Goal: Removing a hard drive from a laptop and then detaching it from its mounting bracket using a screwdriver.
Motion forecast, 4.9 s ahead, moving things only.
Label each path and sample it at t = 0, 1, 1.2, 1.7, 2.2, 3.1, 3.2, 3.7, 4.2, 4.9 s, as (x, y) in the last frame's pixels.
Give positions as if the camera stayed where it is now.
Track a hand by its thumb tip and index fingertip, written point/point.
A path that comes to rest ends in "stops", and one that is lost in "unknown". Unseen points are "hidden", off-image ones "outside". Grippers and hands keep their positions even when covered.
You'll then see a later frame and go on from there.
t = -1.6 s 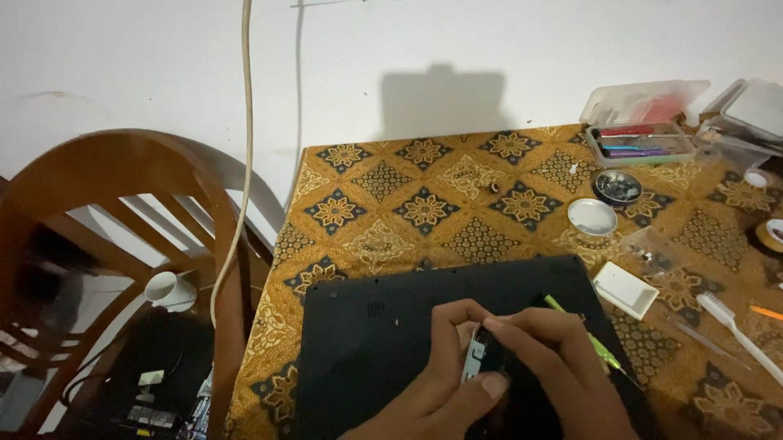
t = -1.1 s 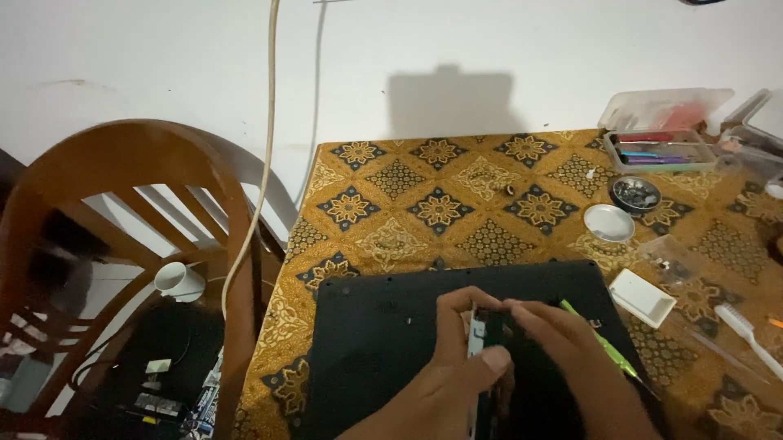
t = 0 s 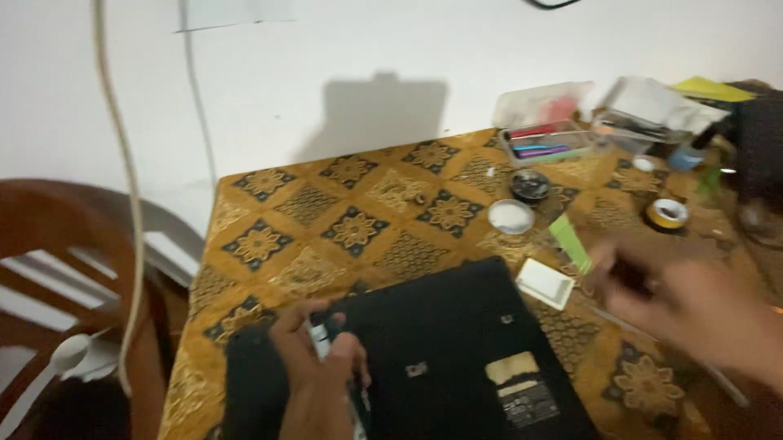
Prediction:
green screwdriver: (573, 247) (568, 243) (569, 243) (569, 300) (418, 420) outside outside outside (421, 421) outside
left hand: (343, 339)/(316, 310) (333, 329)/(314, 308) (337, 328)/(313, 306) (339, 318)/(328, 297) (333, 332)/(333, 304) (329, 335)/(324, 292) (329, 335)/(316, 286) (328, 336)/(325, 291) (328, 328)/(329, 298) (327, 328)/(323, 291)
right hand: (596, 291)/(589, 292) (549, 272)/(558, 271) (553, 271)/(553, 256) (535, 311)/(543, 288) (422, 405)/(423, 388) (419, 422)/(394, 423) (414, 428)/(390, 431) (415, 439)/(390, 432) (429, 422)/(415, 377) (414, 436)/(419, 410)

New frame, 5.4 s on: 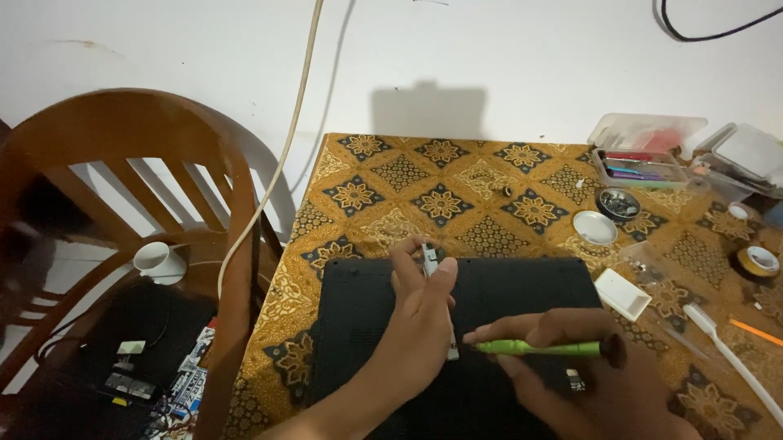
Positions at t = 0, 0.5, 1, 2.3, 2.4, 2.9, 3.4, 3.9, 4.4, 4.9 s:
hard drive in metal bracket: (442, 299) (439, 300) (441, 300) (440, 298) (440, 297) (462, 297) (486, 308) (516, 294) stops
green screwdriver: (542, 348) (539, 349) (539, 352) (539, 366) (539, 365) (623, 324) (689, 282) (656, 287) (655, 312) (597, 343)
tiny screw: hidden hidden hidden hidden hidden (517, 313) (590, 294) (572, 308) (562, 314) hidden
left hand: (443, 259)/(436, 248) (445, 260)/(429, 237) (446, 259)/(431, 237) (442, 253)/(427, 243) (443, 254)/(429, 244) (480, 275)/(467, 262) (507, 347)/(497, 298) (609, 329)/(591, 291) (569, 320)/(569, 312) (536, 326)/(538, 323)
right hand: (511, 361)/(506, 344) (510, 365)/(527, 336) (511, 366)/(527, 340) (510, 372)/(505, 345) (510, 372)/(521, 347) (582, 335)/(632, 313) (659, 293)/(681, 279) (636, 297)/(652, 284) (624, 321)/(659, 308) (573, 347)/(586, 352)

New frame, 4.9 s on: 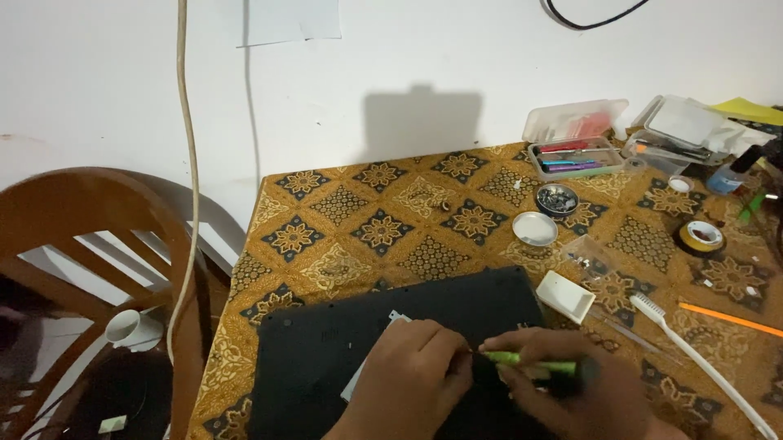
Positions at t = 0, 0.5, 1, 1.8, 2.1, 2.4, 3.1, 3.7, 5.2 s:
hard drive in metal bracket: (376, 357) (376, 357) (376, 357) (376, 357) (376, 357) (376, 357) (402, 359) (384, 352) (371, 343)
green screwdriver: (532, 363) (530, 354) (523, 358) (524, 352) (523, 353) (523, 349) (540, 332) (543, 331) (491, 395)
tiny screw: hidden hidden hidden (459, 353) (458, 348) (465, 341) (483, 319) (486, 317) (429, 389)
left hand: (466, 357)/(467, 354) (451, 352)/(442, 379) (438, 355)/(434, 378) (449, 358)/(461, 351) (452, 356)/(460, 348) (444, 358)/(452, 322) (440, 385)/(417, 314) (424, 360)/(405, 306) (422, 319)/(402, 294)
right hand: (509, 371)/(522, 374) (507, 374)/(536, 331) (506, 365)/(510, 363) (513, 350)/(505, 353) (513, 349)/(503, 357) (520, 347)/(508, 351) (539, 333)/(530, 332) (543, 336)/(533, 330) (492, 408)/(479, 382)

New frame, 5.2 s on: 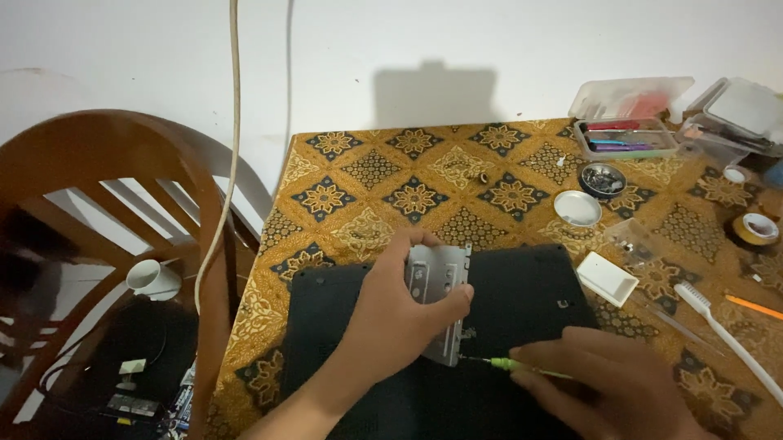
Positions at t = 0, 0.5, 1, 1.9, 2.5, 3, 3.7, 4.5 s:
hard drive in metal bracket: (438, 299) (436, 297) (440, 297) (445, 300) (445, 301) (447, 300) (454, 293) (454, 325)
green screwdriver: (526, 368) (508, 359) (529, 370) (526, 371) (516, 372) (507, 372) (495, 376) (524, 346)
left hand: (471, 284)/(446, 259) (471, 285)/(437, 249) (474, 287)/(438, 246) (479, 289)/(443, 251) (480, 290)/(445, 253) (483, 295)/(446, 251) (486, 297)/(451, 250) (449, 293)/(457, 236)
right hand: (526, 380)/(515, 354) (522, 378)/(512, 352) (521, 386)/(514, 370) (513, 384)/(509, 369) (510, 387)/(501, 366) (512, 385)/(510, 367) (498, 389)/(504, 378) (498, 375)/(474, 343)

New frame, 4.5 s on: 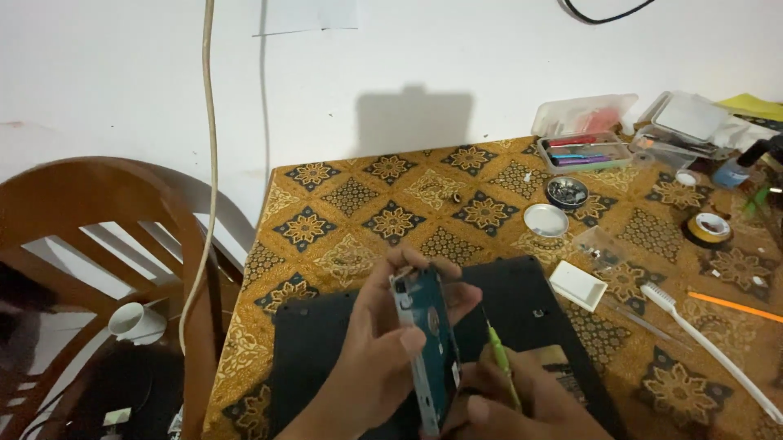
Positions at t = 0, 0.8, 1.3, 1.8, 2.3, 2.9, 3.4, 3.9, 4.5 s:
hard drive in metal bracket: (428, 346) (478, 306) (474, 329) (469, 330) (481, 336) (495, 308) (489, 309) (496, 300) (492, 308)
green screwdriver: (502, 361) (603, 346) (585, 381) (590, 381) (595, 385) (631, 342) (617, 331) (621, 317) (617, 309)
left hand: (413, 316)/(423, 262) (498, 339)/(443, 249) (493, 358)/(437, 259) (494, 353)/(428, 267) (487, 359)/(448, 268) (445, 315)/(449, 299) (445, 316)/(435, 303) (459, 312)/(450, 271) (449, 320)/(447, 309)
right hand: (479, 391)/(455, 362) (518, 348)/(527, 339) (544, 380)/(496, 354) (543, 375)/(495, 348) (532, 366)/(492, 353) (552, 333)/(549, 331) (565, 331)/(552, 320) (551, 328)/(594, 344) (550, 326)/(579, 323)

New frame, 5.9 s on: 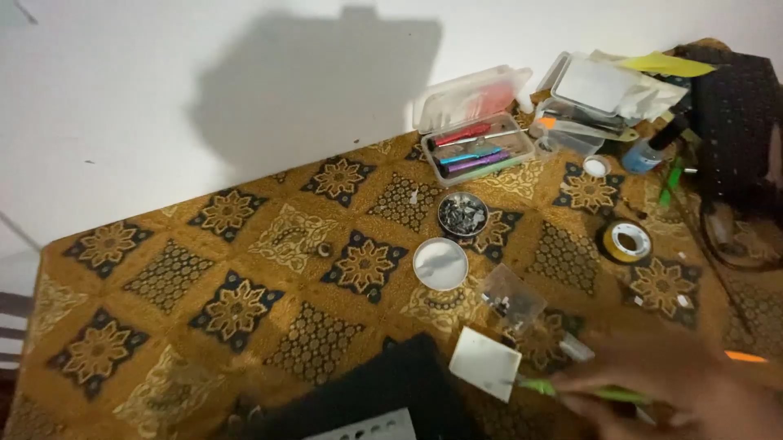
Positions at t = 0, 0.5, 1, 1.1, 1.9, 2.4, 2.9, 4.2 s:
green screwdriver: (581, 391) (559, 416) outside outside outside outside outside outside
tiny screw: (502, 381) (493, 405) outside outside outside outside outside hidden
right hand: (557, 380)/(549, 375) (564, 419)/(577, 412) outside outside outside outside outside outside

